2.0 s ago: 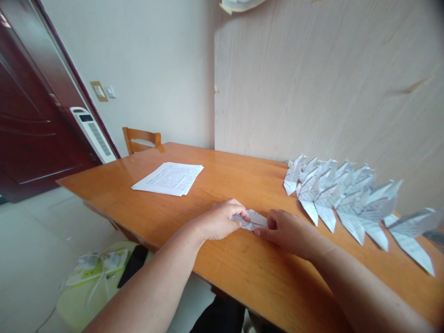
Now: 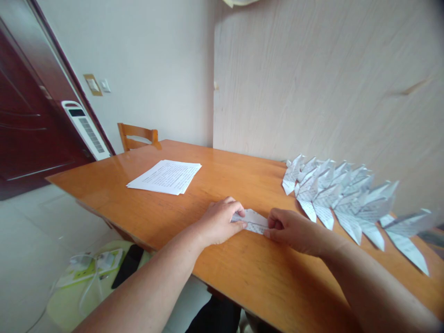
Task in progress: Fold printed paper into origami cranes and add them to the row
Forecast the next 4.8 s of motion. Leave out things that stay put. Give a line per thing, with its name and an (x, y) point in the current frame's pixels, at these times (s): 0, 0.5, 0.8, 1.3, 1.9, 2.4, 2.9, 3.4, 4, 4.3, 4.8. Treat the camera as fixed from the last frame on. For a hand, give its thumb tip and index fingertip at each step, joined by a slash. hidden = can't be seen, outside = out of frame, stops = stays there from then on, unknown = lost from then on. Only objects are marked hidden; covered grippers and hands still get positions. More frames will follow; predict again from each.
partly folded printed paper crane: (255, 222) (256, 222) (251, 218) (249, 224) (246, 231) (252, 230) (251, 230) (252, 228) stops
left hand: (246, 224)/(244, 218) (246, 227)/(246, 221) (239, 220)/(242, 211) (245, 225)/(249, 218) (238, 222)/(249, 224) (240, 228)/(250, 232) (245, 245)/(245, 233) (247, 239)/(242, 237) (241, 230)/(237, 235) (240, 228)/(238, 233) (239, 228)/(240, 231)
right hand: (269, 233)/(272, 232) (275, 218)/(271, 215) (270, 222)/(262, 216) (266, 227)/(266, 227) (262, 228)/(251, 230) (268, 232)/(257, 228) (263, 239)/(258, 240) (263, 238)/(258, 242) (260, 227)/(263, 235) stops

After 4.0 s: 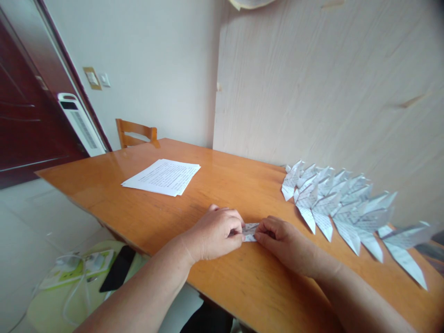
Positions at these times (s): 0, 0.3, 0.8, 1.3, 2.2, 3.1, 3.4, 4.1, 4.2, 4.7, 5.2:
left hand: (239, 236)/(235, 241) (238, 234)/(236, 239) (237, 234)/(238, 236) (236, 236)/(241, 234) (237, 235)/(248, 240) stops
right hand: (259, 233)/(262, 242) (260, 232)/(263, 240) (256, 232)/(263, 240) (256, 232)/(262, 239) (260, 234)/(272, 238) (265, 243)/(258, 247) (256, 254)/(249, 245) (248, 259)/(238, 256) (246, 259)/(236, 256) (238, 260)/(226, 253) (262, 230)/(259, 238)

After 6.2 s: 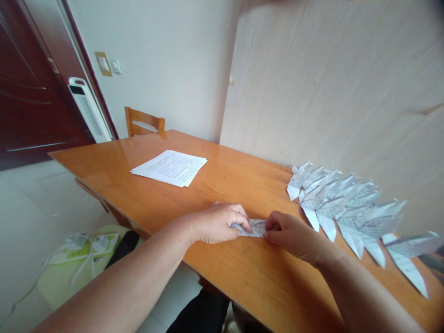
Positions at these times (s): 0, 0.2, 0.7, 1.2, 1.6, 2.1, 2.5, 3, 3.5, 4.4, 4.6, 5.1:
partly folded printed paper crane: (255, 228) (256, 228) (257, 228) (253, 273) (224, 287) outside hidden hidden hidden hidden hidden hidden
left hand: (235, 231)/(252, 236) (235, 231)/(252, 235) (244, 242)/(252, 237) (234, 313)/(250, 292) (196, 298)/(213, 269) unknown
right hand: (271, 237)/(267, 234) (274, 238)/(270, 234) (298, 211)/(296, 208) (287, 206)/(283, 200) (364, 317)/(340, 309) unknown

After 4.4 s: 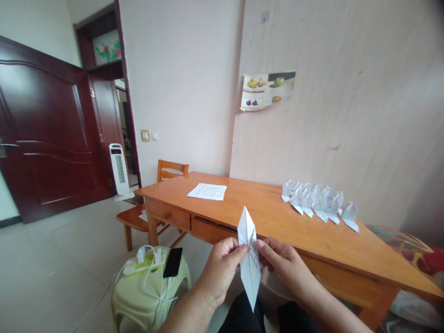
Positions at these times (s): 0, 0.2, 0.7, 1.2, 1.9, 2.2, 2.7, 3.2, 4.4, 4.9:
partly folded printed paper crane: (249, 255) (254, 266) (259, 275) (255, 263) (256, 234) (246, 239) (255, 250) (251, 256) (250, 262) (250, 267)
left hand: (250, 246)/(250, 252) (258, 256)/(258, 261) (263, 269)/(257, 274) (258, 255)/(258, 264) (251, 240)/(257, 239) (242, 236)/(242, 241) (254, 241)/(255, 248) (250, 242)/(251, 246) (251, 249)/(253, 248) (249, 253)/(252, 254)
right hand: (258, 242)/(260, 259) (259, 238)/(259, 249) (271, 225)/(264, 235) (258, 245)/(262, 256) (264, 235)/(262, 234) (275, 232)/(267, 239) (260, 242)/(260, 254) (262, 246)/(260, 250) (257, 261)/(256, 255) (256, 262)/(255, 259)

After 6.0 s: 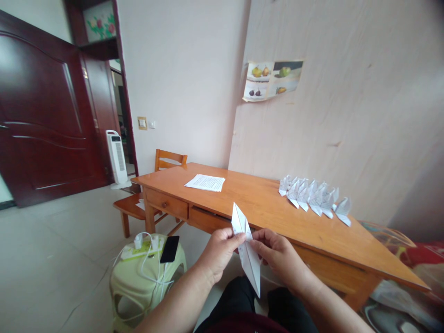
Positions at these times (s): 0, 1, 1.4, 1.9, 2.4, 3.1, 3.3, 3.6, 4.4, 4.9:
partly folded printed paper crane: (246, 247) (248, 240) (248, 237) (246, 232) (244, 234) (248, 241) (250, 241) (248, 236) (243, 238) (243, 236)
left hand: (248, 234)/(250, 237) (249, 234)/(249, 239) (248, 239)/(248, 244) (246, 238)/(250, 243) (242, 232)/(246, 239) (246, 233)/(249, 227) (245, 233)/(241, 223) (244, 233)/(245, 236) (244, 237)/(246, 236) (244, 237)/(245, 239)

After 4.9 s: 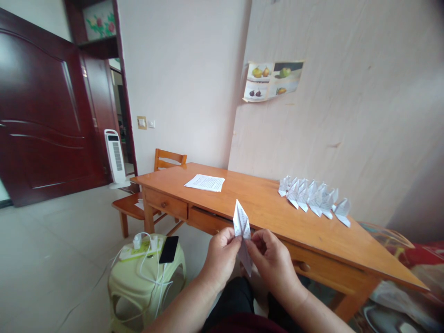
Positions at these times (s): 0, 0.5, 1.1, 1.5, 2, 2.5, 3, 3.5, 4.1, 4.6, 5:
partly folded printed paper crane: (243, 237) (245, 236) (245, 235) (244, 235) (244, 242) (244, 245) (246, 245) (246, 244) (246, 248) (249, 245) (248, 245)
left hand: (245, 238)/(245, 240) (246, 238)/(248, 237) (246, 240)/(250, 235) (244, 241)/(250, 234) (244, 240)/(247, 237) (243, 244)/(245, 240) (248, 241)/(249, 237) (248, 241)/(248, 237) (246, 240)/(246, 235) (248, 243)/(243, 229) (246, 243)/(238, 235)
right hand: (248, 241)/(252, 245) (248, 238)/(251, 242) (249, 243)/(248, 247) (250, 246)/(242, 242) (254, 235)/(253, 239) (251, 238)/(253, 245) (251, 242)/(250, 245) (249, 239)/(255, 244) (251, 238)/(253, 251) (255, 238)/(257, 249) (253, 242)/(254, 243)

